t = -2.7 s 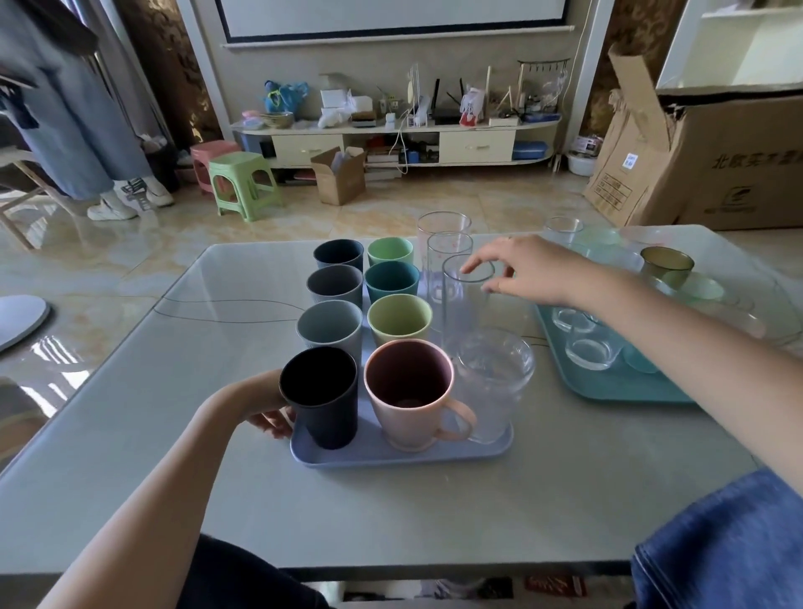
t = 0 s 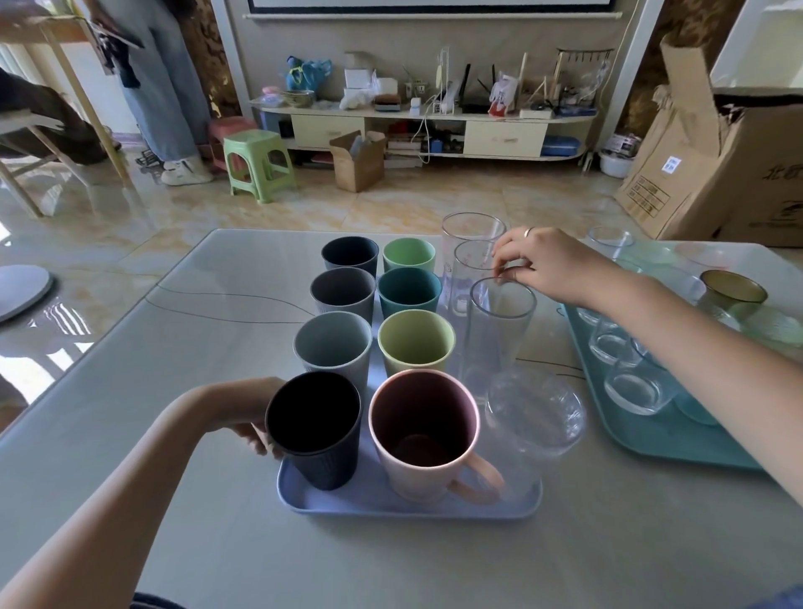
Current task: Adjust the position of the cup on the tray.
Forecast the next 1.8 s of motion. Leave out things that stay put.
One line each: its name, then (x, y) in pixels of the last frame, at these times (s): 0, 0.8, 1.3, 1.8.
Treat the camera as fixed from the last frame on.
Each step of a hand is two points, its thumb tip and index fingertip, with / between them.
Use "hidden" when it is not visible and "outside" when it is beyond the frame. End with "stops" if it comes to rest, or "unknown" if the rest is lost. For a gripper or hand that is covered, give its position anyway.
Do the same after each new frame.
right hand: (499, 278)/(493, 277) (504, 252)/(476, 233) (494, 256)/(488, 261) (491, 254)/(483, 259)

